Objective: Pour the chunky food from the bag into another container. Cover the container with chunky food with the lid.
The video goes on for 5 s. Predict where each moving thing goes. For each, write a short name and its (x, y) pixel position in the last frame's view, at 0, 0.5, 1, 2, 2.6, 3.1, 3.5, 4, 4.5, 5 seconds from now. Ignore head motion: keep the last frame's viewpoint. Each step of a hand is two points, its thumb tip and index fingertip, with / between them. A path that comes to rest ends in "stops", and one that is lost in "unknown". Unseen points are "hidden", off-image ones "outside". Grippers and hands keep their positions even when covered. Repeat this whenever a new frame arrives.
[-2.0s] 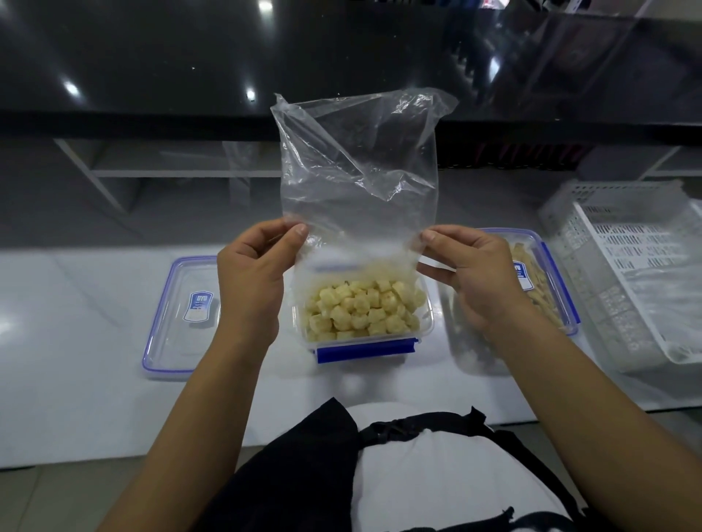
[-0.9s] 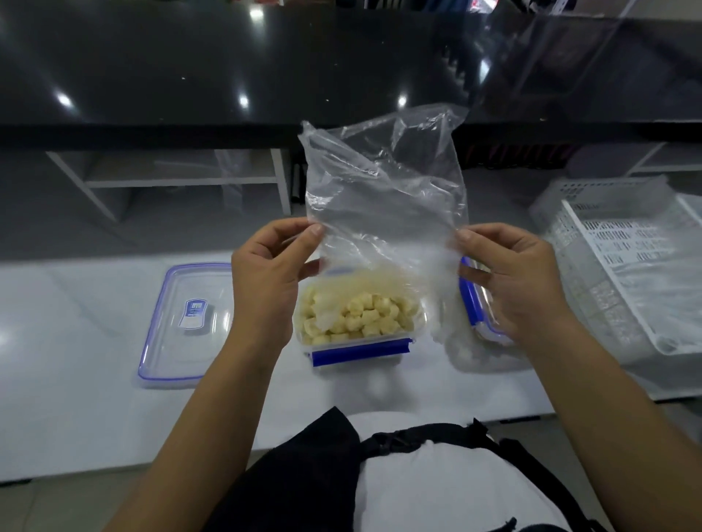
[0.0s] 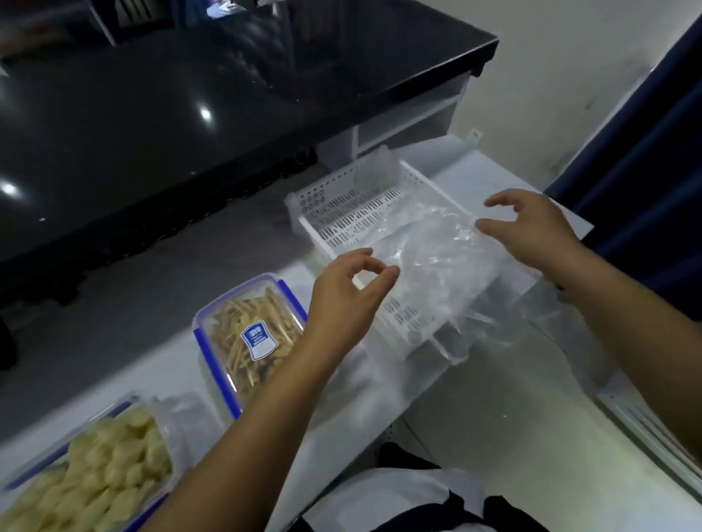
clear plastic bag: (441, 258) (415, 258) (402, 268) stops
clear lid with blue rim: outside outside outside outside outside outside outside (10, 531) (180, 444) (153, 461)
container of pale food chunks: (88, 477) (88, 477) (88, 477) (88, 477) (88, 477) (88, 477) (88, 477) (88, 477) (88, 477) (89, 501)
left hand: (397, 267)/(393, 276) (439, 290)/(412, 258) (401, 272)/(387, 237) outside outside outside outside outside outside outside
right hand: (475, 219)/(481, 205) (429, 279)/(416, 246) (415, 248)/(400, 210) outside/(15, 474) outside outside outside outside outside/(81, 477) outside/(45, 502)

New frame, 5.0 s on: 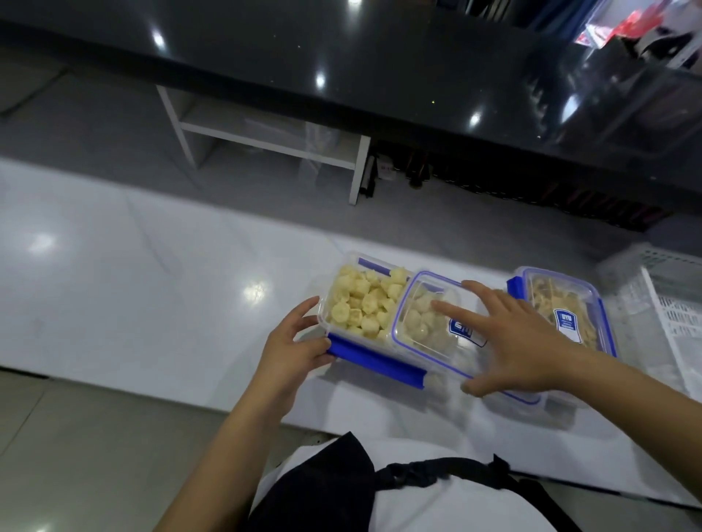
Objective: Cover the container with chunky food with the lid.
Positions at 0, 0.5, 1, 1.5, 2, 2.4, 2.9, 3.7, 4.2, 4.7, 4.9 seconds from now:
clear lid with blue rim: (467, 336) (450, 336) (402, 312) (419, 321) (413, 305) (448, 291) (392, 290) (381, 290) (362, 315) stops
container of pale food chunks: (384, 316) (379, 314) (378, 312) (378, 310) (379, 309) (376, 304) (375, 304) (375, 301) (363, 326) stops
left hand: (327, 342)/(322, 298) (335, 331)/(321, 296) (328, 325)/(323, 292) (329, 328)/(320, 295) (328, 334)/(319, 298) (323, 320)/(317, 292) (321, 320)/(316, 291) (340, 314)/(320, 294) (328, 307)/(310, 278) (331, 313)/(325, 274) (332, 306)/(324, 269)
right hand: (461, 391)/(434, 300) (440, 391)/(422, 302) (391, 363)/(384, 272) (401, 370)/(397, 284) (400, 355)/(398, 270) (430, 339)/(442, 254) (375, 333)/(380, 260) (357, 332)/(367, 261) (386, 349)/(376, 293) (399, 358)/(383, 288) (397, 356)/(384, 285)

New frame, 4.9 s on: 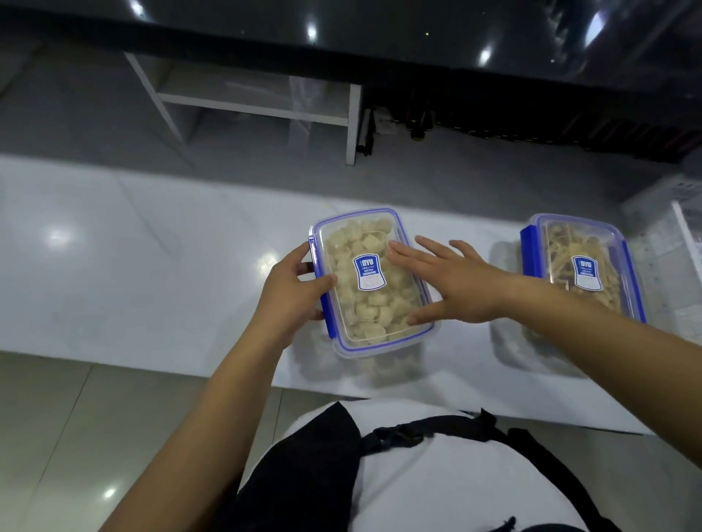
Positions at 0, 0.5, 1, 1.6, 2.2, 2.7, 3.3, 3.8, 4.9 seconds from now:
left hand: (334, 274)/(323, 236) (326, 277)/(314, 249) (308, 290)/(310, 255) (339, 283)/(321, 253) (336, 288)/(320, 257) (343, 283)/(328, 247) (403, 310)/(400, 249) (403, 311)/(399, 250) (347, 305)/(339, 277)
right hand: (405, 318)/(387, 248) (413, 277)/(416, 270) (408, 274)/(408, 256) (424, 284)/(402, 260) (405, 311)/(401, 265) (409, 322)/(387, 269) (411, 277)/(427, 240) (404, 276)/(413, 246) (417, 277)/(413, 263)

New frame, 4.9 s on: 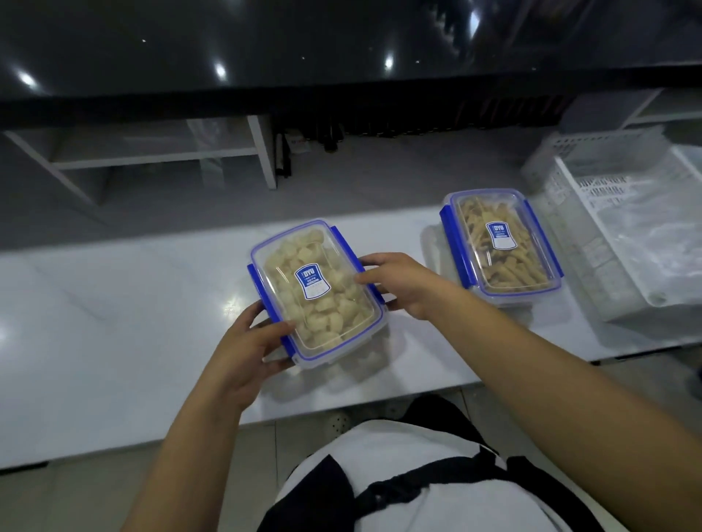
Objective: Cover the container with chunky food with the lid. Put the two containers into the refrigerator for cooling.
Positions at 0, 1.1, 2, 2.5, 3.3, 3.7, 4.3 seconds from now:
clear lid with blue rim: (314, 285) outside outside outside outside outside outside
container of pale food chunks: (318, 295) hidden hidden outside outside outside hidden
left hand: (293, 323)/(282, 298) outside outside outside outside outside outside
right hand: (354, 277)/(348, 266) outside outside outside outside outside unknown

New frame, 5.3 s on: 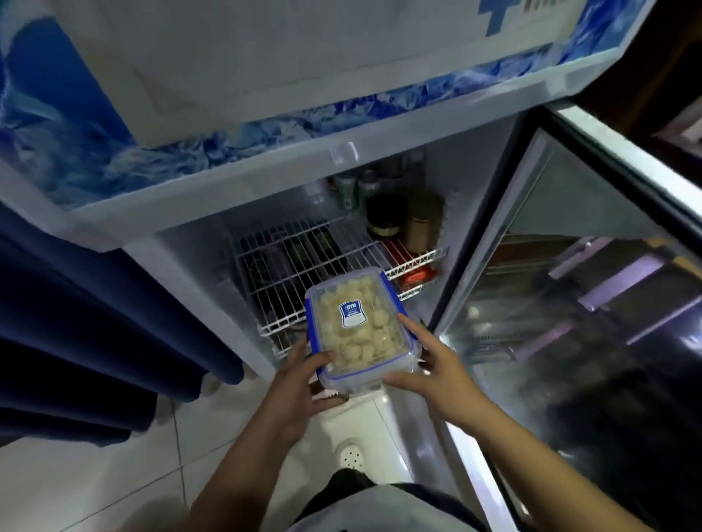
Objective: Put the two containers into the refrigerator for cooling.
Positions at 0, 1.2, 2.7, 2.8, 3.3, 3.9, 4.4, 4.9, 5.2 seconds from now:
clear lid with blue rim: (354, 319) (343, 238) hidden hidden hidden hidden hidden hidden hidden
container of pale food chunks: (359, 330) (346, 248) stops
left hand: (339, 355)/(326, 327) (349, 289)/(345, 255) outside outside unknown
right hand: (383, 377)/(395, 312) (385, 287)/(374, 257) outside outside unknown

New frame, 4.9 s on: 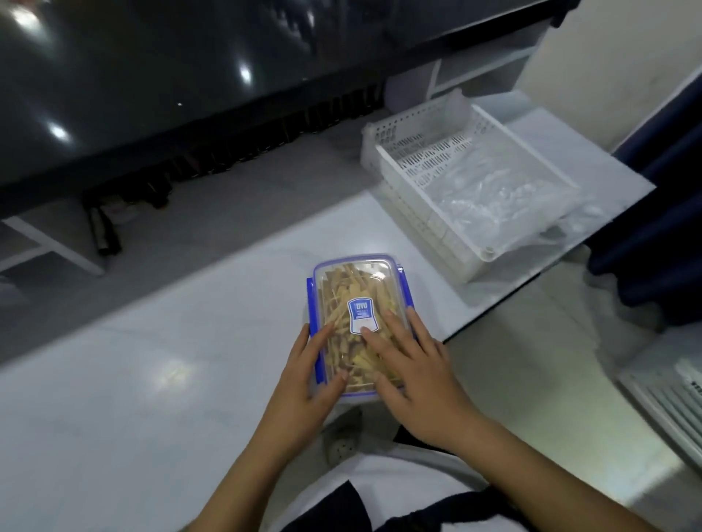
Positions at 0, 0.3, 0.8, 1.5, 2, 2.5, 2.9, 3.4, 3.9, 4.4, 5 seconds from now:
lidded container of food sticks: (361, 324) (365, 331) (510, 367) outside outside outside outside outside outside outside outside
left hand: (349, 372)/(335, 321) (326, 345)/(308, 305) (475, 362)/(467, 324) outside outside outside outside outside outside outside outside
right hand: (373, 370)/(363, 323) (428, 291)/(421, 289) (610, 365)/(563, 361) outside outside outside outside outside outside outside outside

